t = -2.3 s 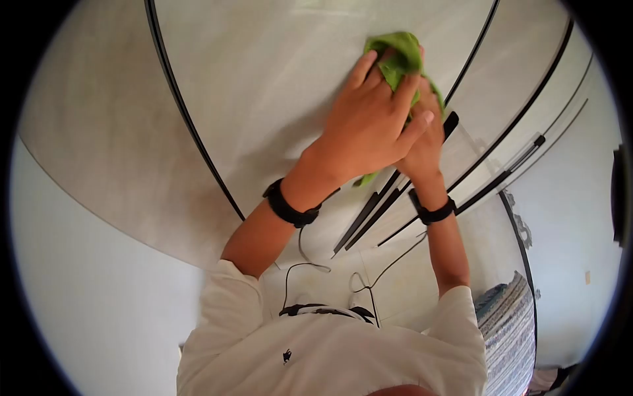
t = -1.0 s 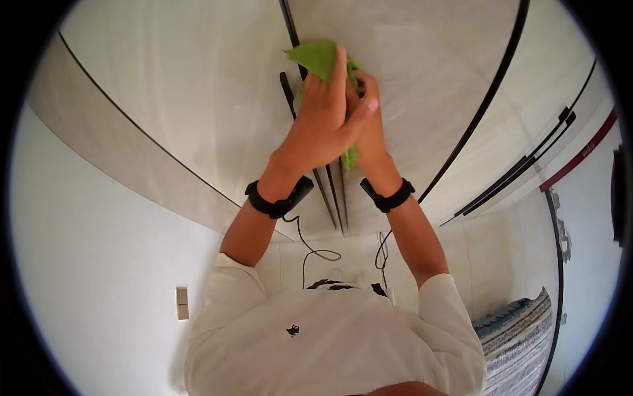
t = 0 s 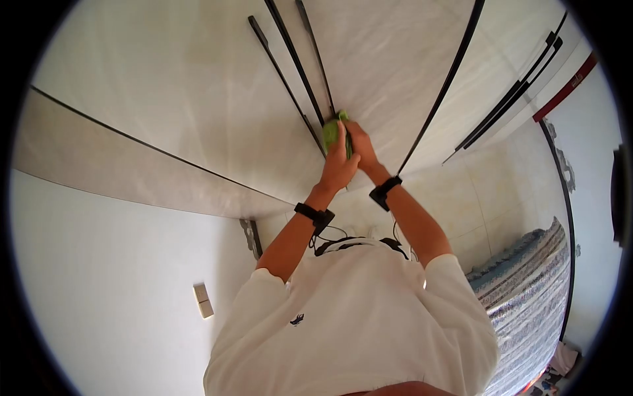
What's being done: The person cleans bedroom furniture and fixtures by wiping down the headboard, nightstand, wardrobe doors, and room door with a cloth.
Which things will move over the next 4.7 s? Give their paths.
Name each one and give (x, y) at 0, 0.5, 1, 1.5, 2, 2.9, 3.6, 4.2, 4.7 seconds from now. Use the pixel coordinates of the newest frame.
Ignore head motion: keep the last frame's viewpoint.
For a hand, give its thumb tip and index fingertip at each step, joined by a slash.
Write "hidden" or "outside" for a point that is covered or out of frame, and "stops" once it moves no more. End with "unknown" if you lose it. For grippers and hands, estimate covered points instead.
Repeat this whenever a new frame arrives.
green cloth: (336, 131) (341, 146) (318, 127) (335, 136) (333, 125) (393, 195) (409, 211) (420, 205) (394, 214)
beige wardrobe door with black handle: (391, 69) (391, 69) (381, 80) (394, 75) (394, 74) (473, 105) (448, 121) (424, 133) (372, 111)
left hand: (351, 150)/(338, 117) (349, 162)/(344, 136) (338, 151)/(330, 141) (347, 150)/(341, 137) (344, 152)/(342, 146) (392, 194)/(389, 156) (415, 208)/(416, 183) (421, 205)/(417, 161) (395, 208)/(391, 199)
right hand: (343, 134)/(341, 116) (342, 149)/(346, 134) (327, 112)/(334, 93) (334, 130)/(339, 118) (329, 110)/(332, 101) (416, 193)/(412, 178) (437, 194)/(440, 180) (430, 190)/(433, 176) (402, 208)/(403, 196)

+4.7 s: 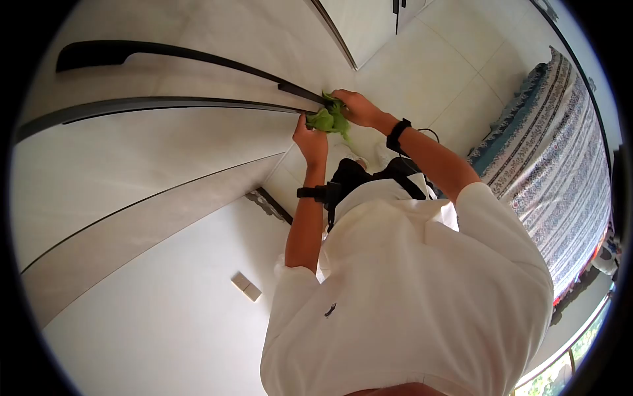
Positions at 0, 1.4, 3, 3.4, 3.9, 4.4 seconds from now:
green cloth: (329, 118) (340, 123) (308, 112) (210, 103) (202, 75) (315, 17)
beige wardrobe door with black handle: (228, 45) (260, 88) (232, 40) (161, 40) outside outside
left hand: (321, 111)/(313, 105) (335, 127)/(333, 125) (290, 113)/(307, 107) (186, 115)/(194, 93) (195, 83)/(196, 73) (268, 14)/(271, 15)
right hand: (340, 105)/(330, 92) (346, 117)/(341, 107) (316, 111)/(312, 103) (215, 101)/(212, 85) (230, 86)/(221, 80) (349, 18)/(345, 20)

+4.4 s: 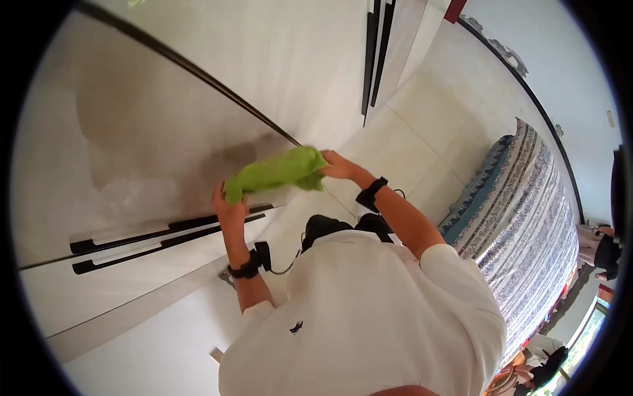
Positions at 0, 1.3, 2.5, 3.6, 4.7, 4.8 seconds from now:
green cloth: (279, 171) outside outside (381, 49) (377, 44) (375, 65)
left hand: (235, 179)/(238, 175) outside outside (379, 54)/(368, 42) (373, 32)/(364, 26) (376, 49)/(366, 46)
right hand: (311, 164)/(308, 161) outside outside (380, 43)/(386, 40) (371, 59)/(372, 53) (368, 76)/(371, 69)

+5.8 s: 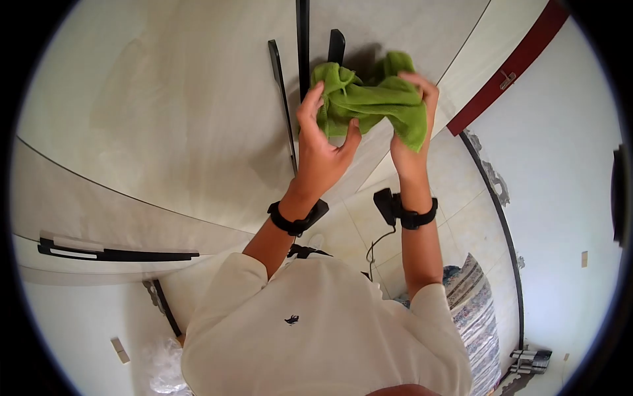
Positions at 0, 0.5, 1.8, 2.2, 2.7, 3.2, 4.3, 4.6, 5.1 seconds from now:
green cloth: (371, 99) (323, 129) (417, 147) (491, 147) (524, 134) (517, 116) (539, 43) (536, 51) (523, 65)
left hand: (352, 119)/(324, 83) (349, 167)/(325, 137) (394, 141)/(396, 144) (478, 154)/(478, 150) (523, 133)/(522, 132) (517, 101)/(514, 108) (537, 47)/(538, 42) (533, 58)/(537, 52) (514, 60)/(522, 63)
right hand: (388, 98)/(398, 73) (337, 127)/(343, 101) (445, 164)/(446, 156) (502, 147)/(504, 137) (529, 141)/(527, 139) (524, 128)/(522, 125) (548, 46)/(551, 47) (545, 54)/(545, 53) (532, 68)/(534, 64)

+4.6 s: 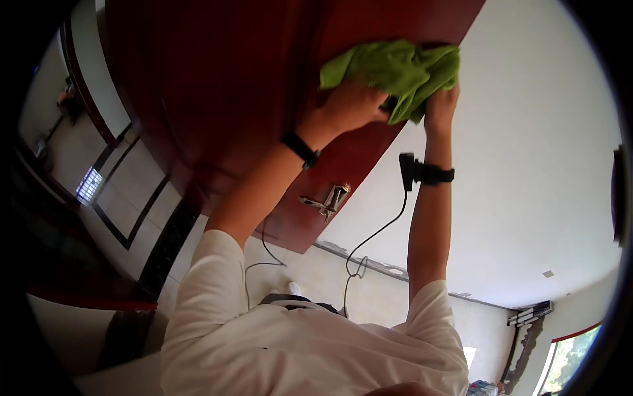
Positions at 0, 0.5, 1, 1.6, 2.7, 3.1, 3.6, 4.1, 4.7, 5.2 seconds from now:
green cloth: (398, 73) (356, 146) (416, 17) (331, 162) outside (163, 13) (155, 77) (180, 67) (252, 158) (298, 145)
left hand: (390, 112)/(403, 78) (323, 140)/(350, 136) (395, 61)/outside (296, 194)/(314, 174) (188, 20)/(210, 3) (148, 33)/(166, 17) (167, 103)/(154, 80) (176, 70)/(164, 41) (241, 160)/(235, 148) (305, 165)/(307, 142)
right hand: (439, 66)/(435, 56) (390, 144)/(397, 121) (451, 28)/(472, 6) (355, 153)/(333, 130) outside outside (149, 87)/(136, 75) (180, 87)/(172, 61) (275, 183)/(269, 160) (320, 177)/(319, 155)

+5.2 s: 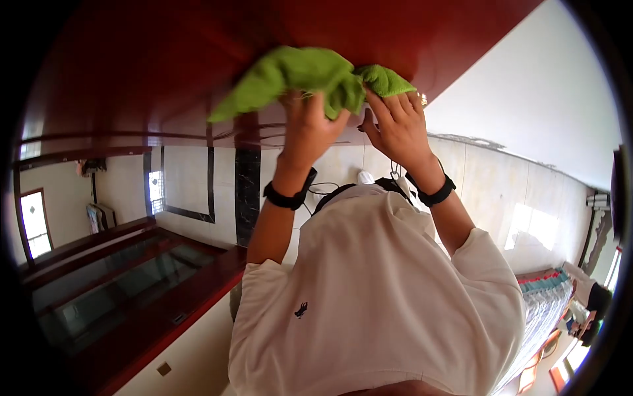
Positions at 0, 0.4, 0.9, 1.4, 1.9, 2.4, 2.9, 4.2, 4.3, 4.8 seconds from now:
green cloth: (316, 79) (411, 113) (392, 121) (416, 127) (382, 126) (282, 91) (306, 119) (193, 125) (216, 123) (112, 143)
left hand: (344, 102)/(329, 71) (379, 139)/(395, 114) (349, 140)/(347, 114) (389, 129)/(393, 116) (364, 140)/(363, 116) (269, 104)/(256, 90) (285, 132)/(282, 122) (199, 125)/(202, 120) (221, 122)/(223, 117) (108, 146)/(95, 150)
right hand: (377, 111)/(361, 81) (427, 119)/(433, 91) (394, 135)/(392, 105) (417, 137)/(411, 118) (376, 133)/(365, 109) (317, 98)/(292, 88) (311, 131)/(290, 116) (205, 147)/(183, 135) (220, 146)/(197, 136) (135, 140)/(113, 124)

